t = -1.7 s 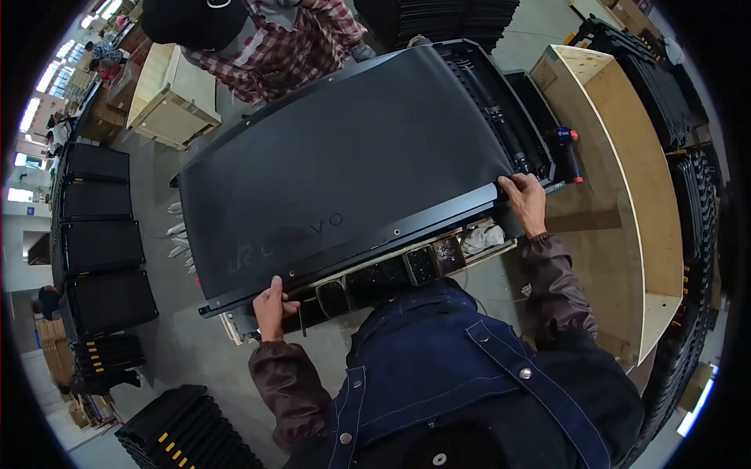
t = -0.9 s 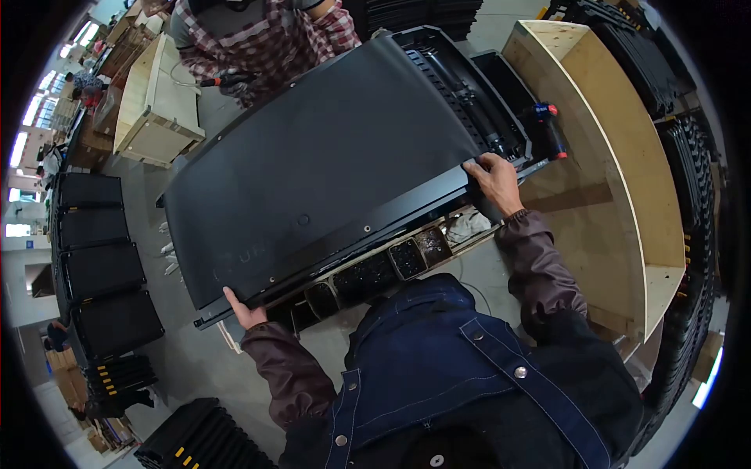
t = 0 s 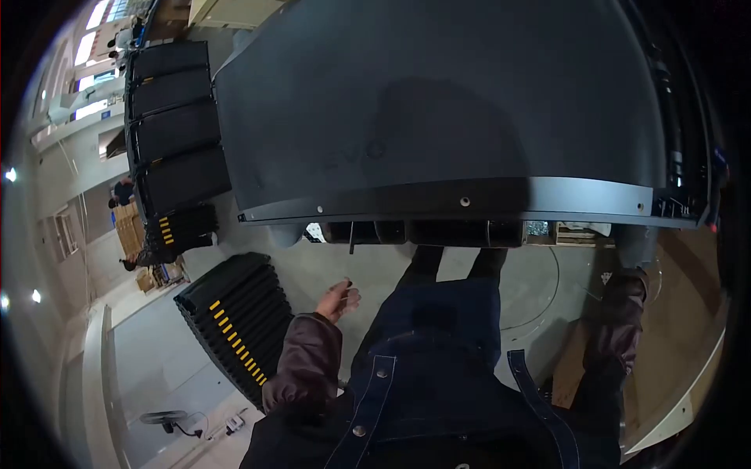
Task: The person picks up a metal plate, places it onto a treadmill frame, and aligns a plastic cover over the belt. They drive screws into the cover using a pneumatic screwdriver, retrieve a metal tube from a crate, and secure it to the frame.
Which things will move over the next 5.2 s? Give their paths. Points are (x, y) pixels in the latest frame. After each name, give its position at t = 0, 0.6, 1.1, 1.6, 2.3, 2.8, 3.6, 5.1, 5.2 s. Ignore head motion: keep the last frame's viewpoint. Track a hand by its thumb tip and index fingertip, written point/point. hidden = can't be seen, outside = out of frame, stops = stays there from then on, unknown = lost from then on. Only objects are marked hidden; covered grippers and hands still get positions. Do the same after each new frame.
orange pneumatic screwdriver: hidden (557, 364) (322, 373) (362, 371) (352, 421) outside (516, 429) (452, 253) (453, 252)
dark bolt: hidden hidden hidden hidden (332, 242) (383, 343) (458, 289) hidden hidden
left hand: (344, 277)/(350, 283) (487, 338)/(501, 309) (361, 384)/(387, 353) (335, 236)/(335, 230) (333, 245)/(336, 240) (373, 346)/(391, 340) (450, 295)/(458, 288) (367, 236)/(363, 233) (351, 233)/(342, 230)
right hand: (621, 217)/(625, 208) (589, 387)/(592, 377) (324, 377)/(356, 332) (382, 365)/(408, 340) (396, 416)/(428, 378) (463, 441)/(485, 399) (552, 345)/(590, 291) (452, 243)/(467, 217) (448, 250)/(454, 238)

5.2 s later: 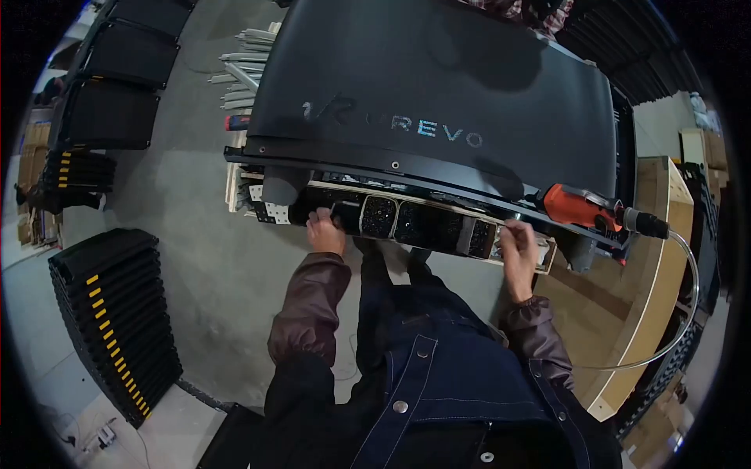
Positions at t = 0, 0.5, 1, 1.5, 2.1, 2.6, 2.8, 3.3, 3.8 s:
L-shaped metal socket wrench: (333, 212) (334, 239) (338, 283) (407, 299) (492, 269) (481, 275) (467, 286) (488, 239) (491, 236)
small nut: hidden hidden (367, 226) (438, 261) (518, 277) (513, 260) hidden hidden hidden
left hand: (341, 215)/(331, 210) (334, 245)/(332, 231) (337, 251)/(339, 250) (418, 266)/(419, 255) (507, 275)/(507, 263) (508, 260)/(503, 255) (505, 250)/(494, 254) (501, 198)/(504, 206) (492, 199)/(496, 196)
right hand: (501, 231)/(505, 224) (372, 226)/(373, 217) (370, 221)/(369, 222) (448, 265)/(443, 258) (526, 278)/(516, 271) (521, 260)/(514, 257) (523, 254)/(519, 249) (556, 221)/(567, 187) (559, 212)/(567, 185)

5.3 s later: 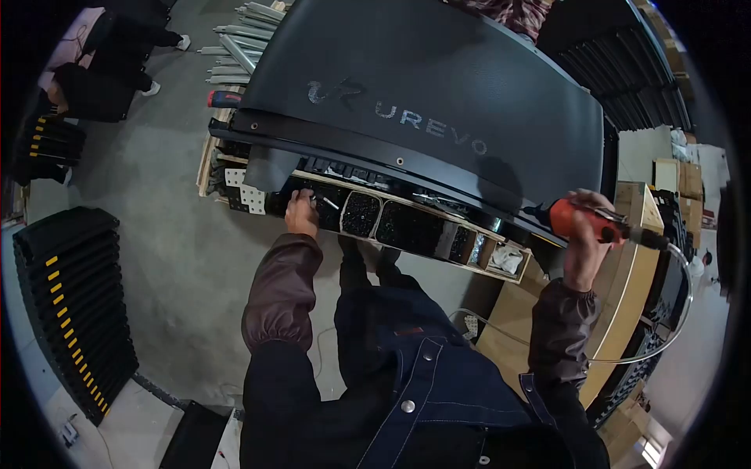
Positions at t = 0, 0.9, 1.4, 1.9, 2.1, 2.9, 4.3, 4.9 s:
orange pneumatic screwdriver: (583, 220) (531, 307) (539, 296) (579, 292) (589, 291) (634, 264) (640, 257) (627, 268)
L-shaped metal socket wrench: (322, 199) (303, 205) stops
small black screw: hidden hidden (432, 242) (497, 263) (526, 265) hidden hidden hidden
left hand: (314, 201)/(311, 192) (405, 229)/(410, 225) (427, 238)/(437, 237) (492, 261)/(498, 258) (524, 265)/(525, 261) (586, 239)/(585, 255) (564, 243)/(561, 243) (568, 253)/(567, 251)
right hand: (577, 215)/(590, 196) (530, 303)/(543, 291) (544, 289)/(556, 275) (586, 285)/(590, 271) (596, 283)/(596, 273) (624, 255)/(635, 247) (631, 252)/(638, 245) (631, 262)/(632, 252)

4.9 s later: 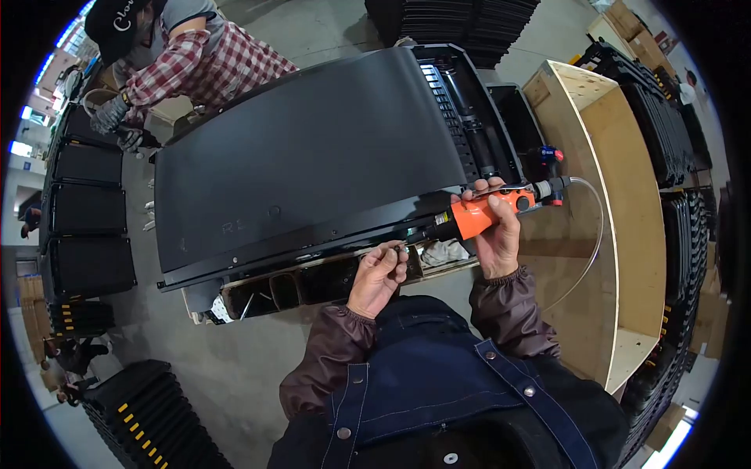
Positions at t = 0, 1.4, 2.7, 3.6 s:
orange pneumatic screwdriver: (488, 211) (184, 270) (178, 289) (208, 260)
left hand: (390, 251)/(399, 244) (222, 268)/(226, 280) (215, 311)/(225, 303) (199, 304)/(205, 295)
right hand: (493, 198)/(493, 180) (182, 273)/(175, 256) (176, 295)/(166, 281) (200, 247)/(202, 239)

